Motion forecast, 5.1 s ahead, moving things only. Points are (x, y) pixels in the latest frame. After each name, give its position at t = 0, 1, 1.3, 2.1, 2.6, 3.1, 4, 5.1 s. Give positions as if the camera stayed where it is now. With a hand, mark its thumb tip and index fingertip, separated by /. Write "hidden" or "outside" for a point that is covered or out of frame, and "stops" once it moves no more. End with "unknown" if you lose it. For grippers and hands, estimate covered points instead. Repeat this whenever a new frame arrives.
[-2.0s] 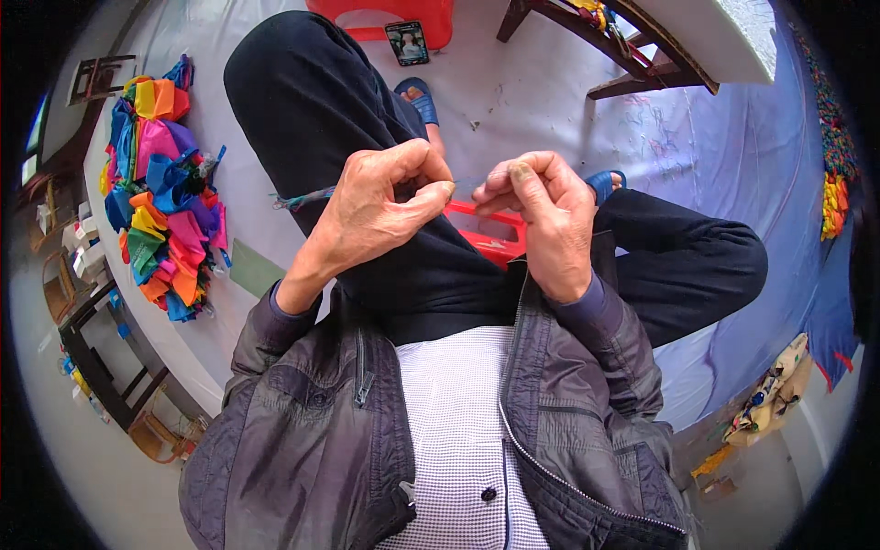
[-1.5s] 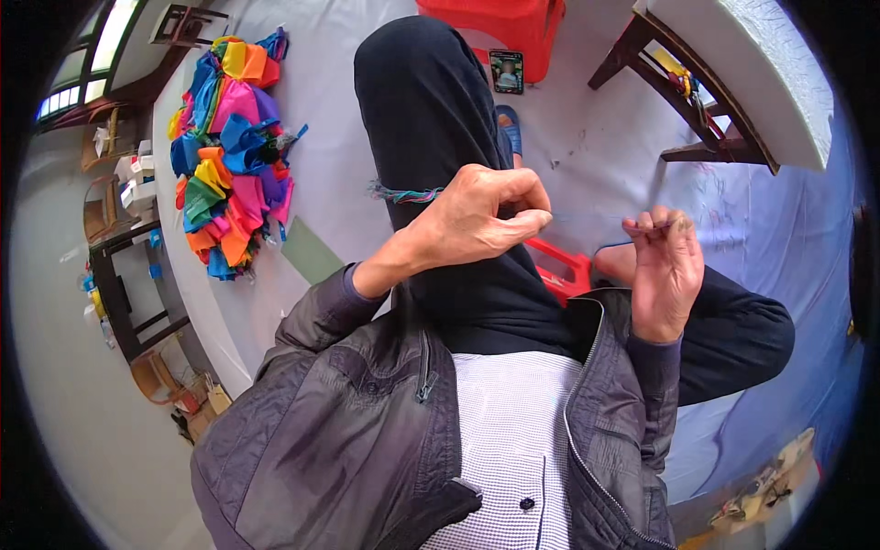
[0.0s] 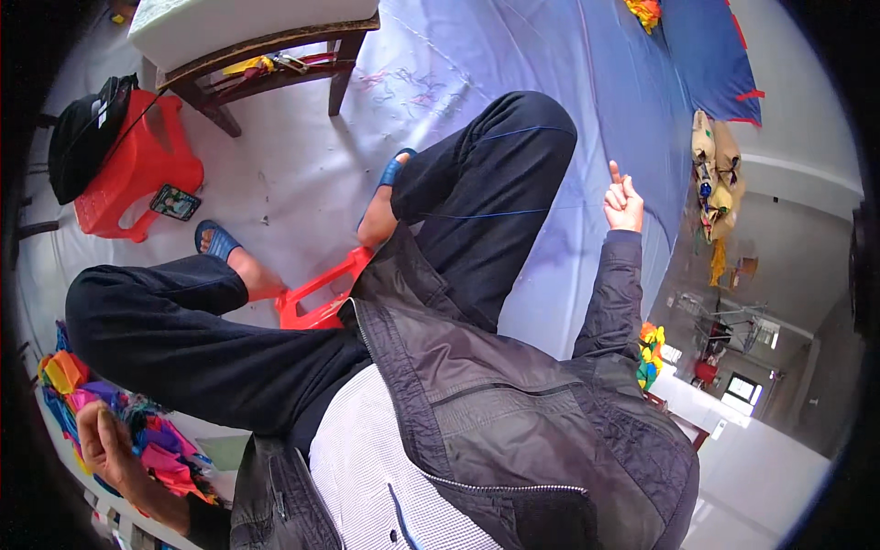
multicolored twisted thread bundle: hidden (200, 315) (193, 326) (175, 355) stops
long blue thread strand: (502, 213) (496, 230) (493, 231) (493, 220) (504, 224) (498, 225) (497, 227) (515, 163)
left hand: (103, 403)/(105, 399) (190, 324)/(186, 316) (197, 335)/(185, 315) (233, 344)/(229, 307) (270, 329)/(277, 297) (271, 318)/(277, 292) (275, 308)/(279, 285) (295, 305)/(291, 279)
right hand: (628, 174)/(624, 175) (599, 258)/(595, 258) (580, 249)/(575, 251) (632, 151)/(634, 149) (637, 179)/(632, 181) (643, 174)/(640, 166) (653, 180)/(624, 172) (458, 221)/(453, 212)

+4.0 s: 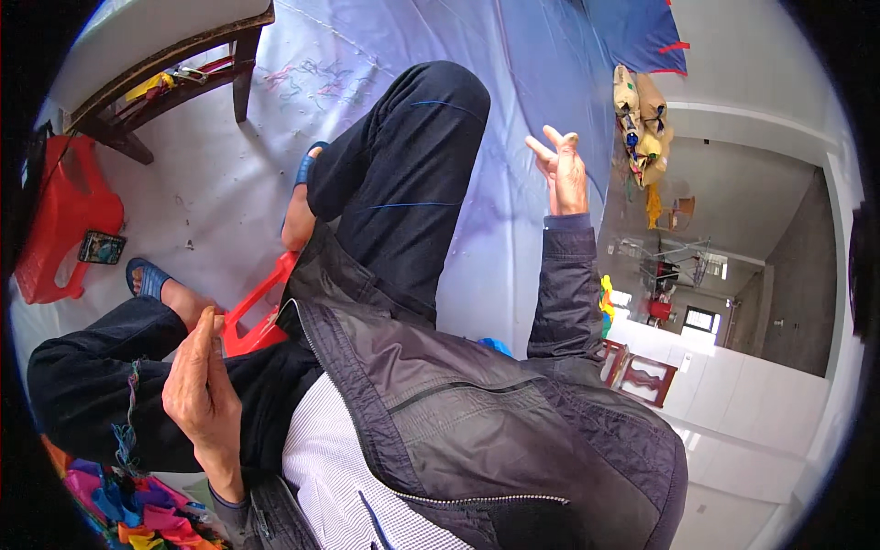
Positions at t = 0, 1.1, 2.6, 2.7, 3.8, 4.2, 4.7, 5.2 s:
long blue thread strand: (419, 205) (427, 137) hidden hidden (415, 116) (424, 110) (386, 115) (398, 120)
left hand: (211, 341)/(208, 315) (229, 332)/(218, 306) (215, 208)/(227, 173) (210, 193)/(221, 159) outside (224, 137)/(218, 138) (210, 253)/(200, 231) (222, 248)/(214, 224)
right hand: (576, 134)/(544, 129) (377, 207)/(371, 199) (306, 141)/(310, 147) (305, 146)/(308, 152) (294, 157)/(297, 163) (302, 152)/(305, 156) (219, 226)/(221, 224) (215, 233)/(225, 227)

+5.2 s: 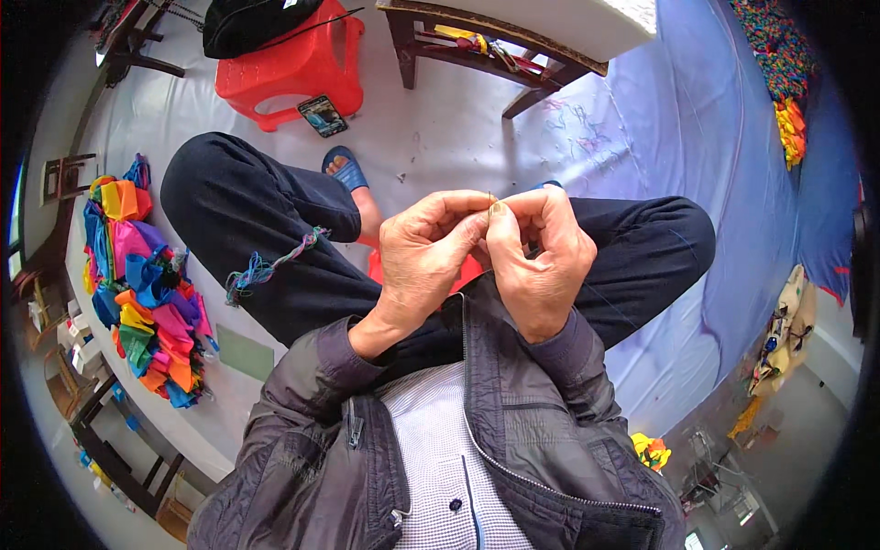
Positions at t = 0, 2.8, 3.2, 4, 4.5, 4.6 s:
long blue thread strand: (674, 245) (637, 282) (637, 281) (615, 300) stops

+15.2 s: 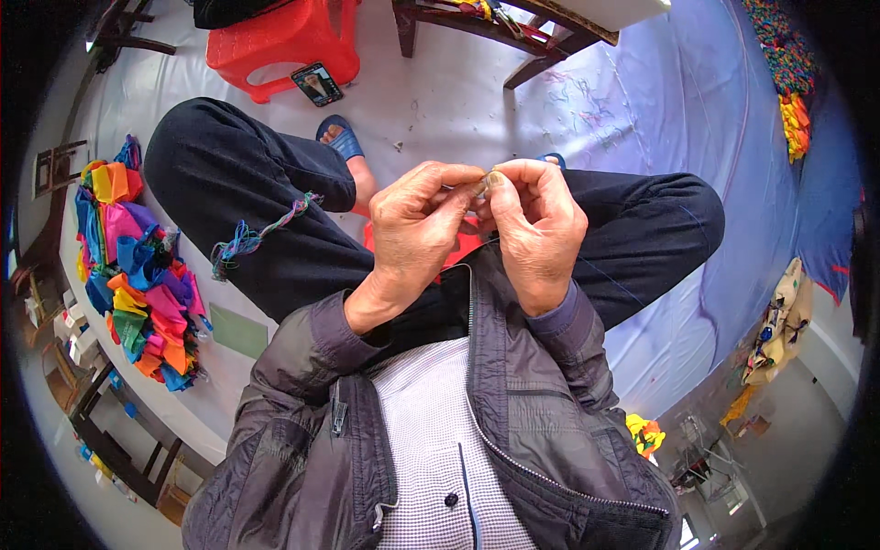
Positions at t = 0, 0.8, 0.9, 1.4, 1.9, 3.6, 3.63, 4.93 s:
long blue thread strand: (619, 286) (618, 286) (617, 287) (618, 286) (610, 278) (592, 281) (591, 280) (668, 277)
sewing needle: hidden (482, 178) (480, 179) (482, 183) (485, 185) (548, 256) (547, 255) (648, 344)
left hand: (472, 187)/(478, 171) (471, 186)/(477, 170) (470, 188)/(476, 172) (466, 186)/(472, 175) (464, 191)/(476, 181) (529, 256)/(537, 249) (528, 255)/(537, 249) (632, 341)/(643, 337)
right hand: (490, 179)/(499, 176) (495, 180)/(503, 166) (493, 181)/(500, 165) (494, 181)/(500, 169) (502, 180)/(501, 182) (684, 205)/(685, 205) (684, 205)/(685, 204) (693, 260)/(695, 262)

